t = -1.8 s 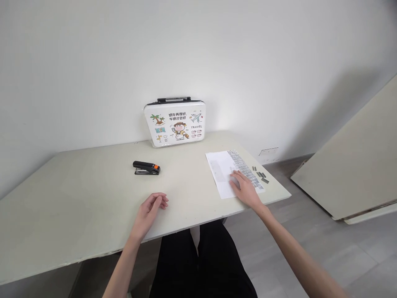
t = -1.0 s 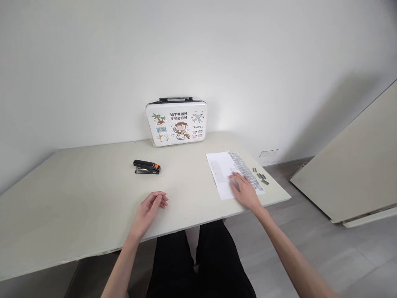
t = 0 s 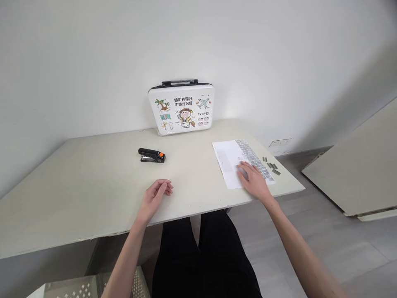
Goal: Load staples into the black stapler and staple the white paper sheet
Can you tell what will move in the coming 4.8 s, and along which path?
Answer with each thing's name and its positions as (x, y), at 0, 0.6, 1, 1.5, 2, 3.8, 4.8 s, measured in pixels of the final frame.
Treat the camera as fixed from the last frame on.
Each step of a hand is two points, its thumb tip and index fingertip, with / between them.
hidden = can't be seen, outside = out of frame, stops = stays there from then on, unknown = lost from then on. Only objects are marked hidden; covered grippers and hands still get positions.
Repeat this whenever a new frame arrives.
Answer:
black stapler with orange button: (152, 156) (152, 156) (152, 156) (144, 153) (139, 150) (139, 153) (138, 155)
white printed paper sheet: (239, 161) (239, 161) (239, 161) (239, 161) (239, 161) (148, 196) (144, 197)
bunch of metal staple strips: (272, 166) (272, 166) (272, 166) (272, 166) (272, 166) hidden (172, 152)
left hand: (168, 183)/(171, 186) (167, 183)/(171, 186) (174, 180)/(176, 175) (164, 162)/(163, 157) (150, 161)/(145, 157) (131, 184)/(127, 173) (132, 158)/(136, 151)
right hand: (239, 173)/(236, 167) (239, 173)/(236, 167) (239, 173)/(235, 168) (238, 173)/(234, 168) (238, 173)/(235, 168) (252, 160)/(264, 153) (175, 155)/(171, 153)

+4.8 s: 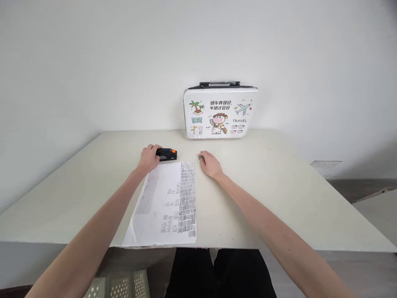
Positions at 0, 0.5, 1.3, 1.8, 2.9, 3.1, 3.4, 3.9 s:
black stapler with orange button: (166, 154) (163, 154) (163, 154) (163, 154) (163, 154) (163, 154) (165, 153) (192, 153)
bunch of metal staple strips: (201, 156) (181, 150) (185, 154) stops
left hand: (159, 156)/(163, 149) (160, 166)/(147, 151) (162, 180)/(149, 159) (161, 177)/(153, 163) (153, 162)/(144, 148) (160, 152)/(157, 140) (167, 152)/(163, 151) (187, 153)/(187, 151)
right hand: (203, 159)/(198, 156) (182, 146)/(179, 154) (189, 144)/(185, 147) (197, 145)/(194, 147) (233, 179)/(227, 181) (235, 179)/(228, 179) (238, 176)/(231, 176) (241, 171)/(236, 173)

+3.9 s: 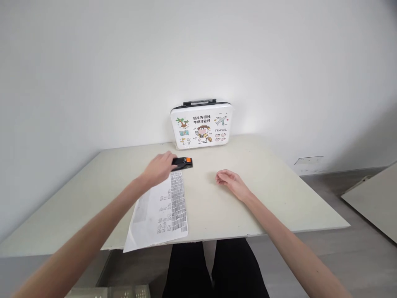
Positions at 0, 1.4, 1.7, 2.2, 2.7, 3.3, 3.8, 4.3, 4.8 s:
black stapler with orange button: (180, 164) (223, 191) stops
single staple strip: hidden hidden hidden hidden (171, 165) hidden hidden (170, 190) (193, 190)
left hand: (176, 164)/(176, 162) (212, 195)/(209, 195) (203, 197)/(199, 196) (172, 168)/(170, 167) (170, 165)/(169, 169) (172, 179)/(171, 185) (168, 186)/(165, 193) (169, 190)/(169, 190) (191, 190)/(191, 191)
right hand: (220, 175)/(218, 177) (231, 178)/(225, 184) stops

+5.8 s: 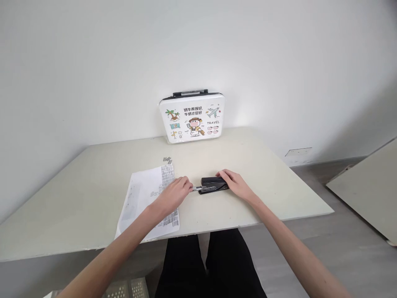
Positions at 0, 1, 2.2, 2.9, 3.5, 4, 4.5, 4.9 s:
black stapler with orange button: (213, 185) (214, 185) (218, 188) (216, 192) (224, 201) (228, 199) (224, 200) (219, 202)
white printed paper sheet: (150, 200) (150, 200) (150, 200) (143, 210) (169, 207) (178, 199) (180, 193) (178, 194)
left hand: (191, 188)/(191, 191) (191, 191)/(190, 191) (215, 196)/(207, 194) (172, 242)/(171, 210) (194, 227)/(199, 208) (211, 218)/(212, 200) (219, 214)/(218, 198) (221, 213)/(220, 197)
right hand: (222, 172)/(217, 179) (221, 172)/(218, 180) (224, 170)/(218, 177) (223, 172)/(220, 183) (233, 181)/(229, 193) (234, 180)/(231, 192) (217, 180)/(217, 189) (212, 185)/(211, 193)

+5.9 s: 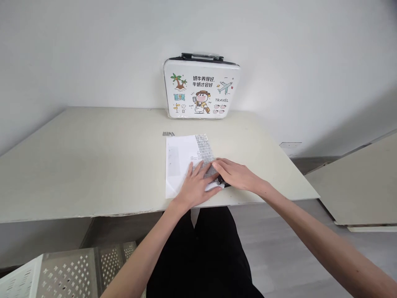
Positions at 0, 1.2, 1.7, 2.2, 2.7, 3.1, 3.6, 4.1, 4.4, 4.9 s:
black stapler with orange button: (222, 180) (223, 180) (222, 181) (221, 181) (220, 182) (221, 183) (245, 175) (240, 178) (249, 177) (261, 168)
white printed paper sheet: (190, 164) (190, 165) (191, 165) (190, 164) (190, 165) (189, 165) (190, 165) (191, 164) (192, 163) (228, 164)
left hand: (222, 189)/(221, 175) (222, 190)/(221, 175) (223, 189)/(221, 174) (222, 190)/(221, 174) (222, 190)/(220, 175) (222, 191)/(219, 175) (222, 191)/(217, 168) (222, 191)/(218, 170) (194, 182)/(194, 164) (224, 192)/(222, 171)
right hand: (216, 163)/(212, 170) (218, 162)/(212, 162) (216, 164)/(211, 164) (216, 164)/(211, 166) (216, 165)/(210, 164) (215, 167)/(210, 163) (212, 168)/(209, 161) (246, 167)/(242, 176) (250, 181)/(252, 175) (262, 171)/(264, 168)

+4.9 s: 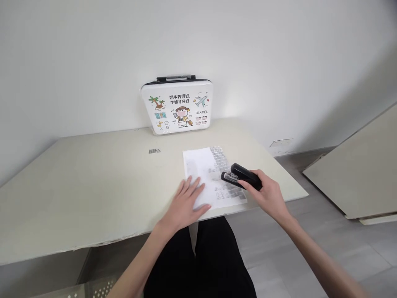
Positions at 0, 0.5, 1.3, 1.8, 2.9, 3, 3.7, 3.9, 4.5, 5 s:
black stapler with orange button: (242, 177) (224, 165) (180, 167) (182, 167) (175, 167) (173, 168) (185, 159) (183, 160) (169, 160) (149, 158)
white printed paper sheet: (212, 177) (245, 162) (240, 168) stops
left hand: (210, 207)/(207, 185) (239, 202)/(246, 194) (159, 162)/(163, 169) (143, 160)/(153, 159) (155, 162)/(166, 159) (156, 162)/(166, 159) (164, 164)/(163, 155) (169, 167)/(168, 156) (147, 160)/(151, 163) (144, 162)/(152, 160)
right hand: (242, 181)/(247, 177) (224, 167)/(228, 163) (192, 157)/(188, 163) (196, 158)/(192, 161) (190, 170)/(178, 172) (189, 170)/(177, 174) (190, 163)/(191, 160) (186, 164)/(189, 161) (168, 165)/(173, 161) (156, 172)/(154, 165)

